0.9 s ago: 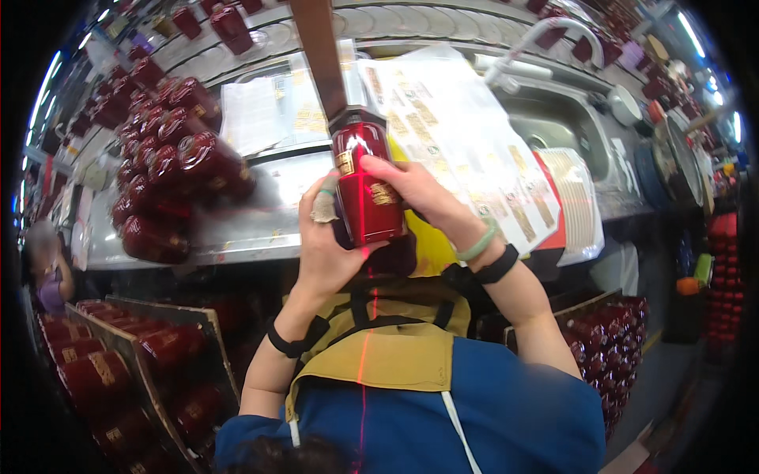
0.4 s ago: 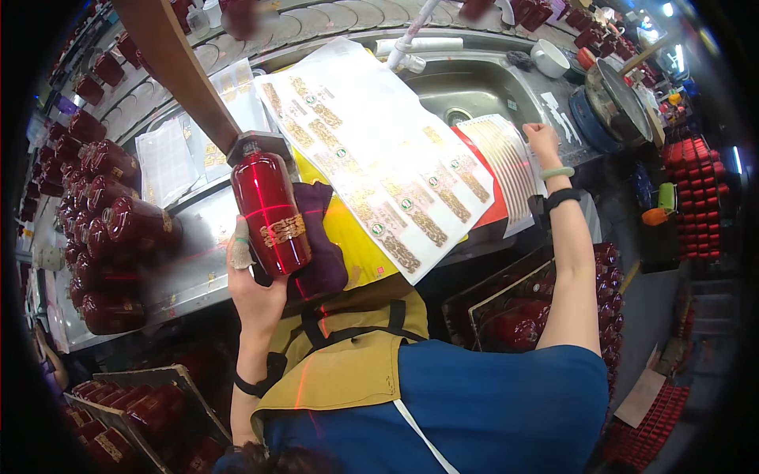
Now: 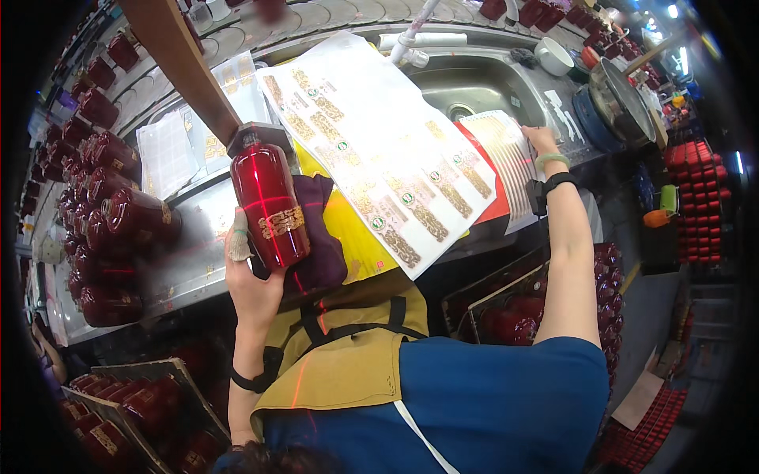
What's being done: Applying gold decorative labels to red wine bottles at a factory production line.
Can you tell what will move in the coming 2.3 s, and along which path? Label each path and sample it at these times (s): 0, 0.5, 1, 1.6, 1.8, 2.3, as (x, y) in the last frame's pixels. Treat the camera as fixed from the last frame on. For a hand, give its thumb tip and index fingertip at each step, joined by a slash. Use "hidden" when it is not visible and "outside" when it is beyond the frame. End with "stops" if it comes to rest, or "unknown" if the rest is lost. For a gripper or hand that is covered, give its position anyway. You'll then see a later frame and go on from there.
thin gold label strip: hidden (491, 129) (363, 228) (290, 262) stops
left hand: (285, 254)/(241, 211) (296, 255)/(245, 210) (294, 255)/(245, 211) (296, 265)/(247, 219) (283, 265)/(250, 227) (282, 262)/(251, 227)
right hand: (518, 127)/(523, 136) (493, 130)/(492, 133) (378, 234)/(381, 233) (300, 261)/(309, 258) (300, 258)/(310, 255) (306, 256)/(318, 253)

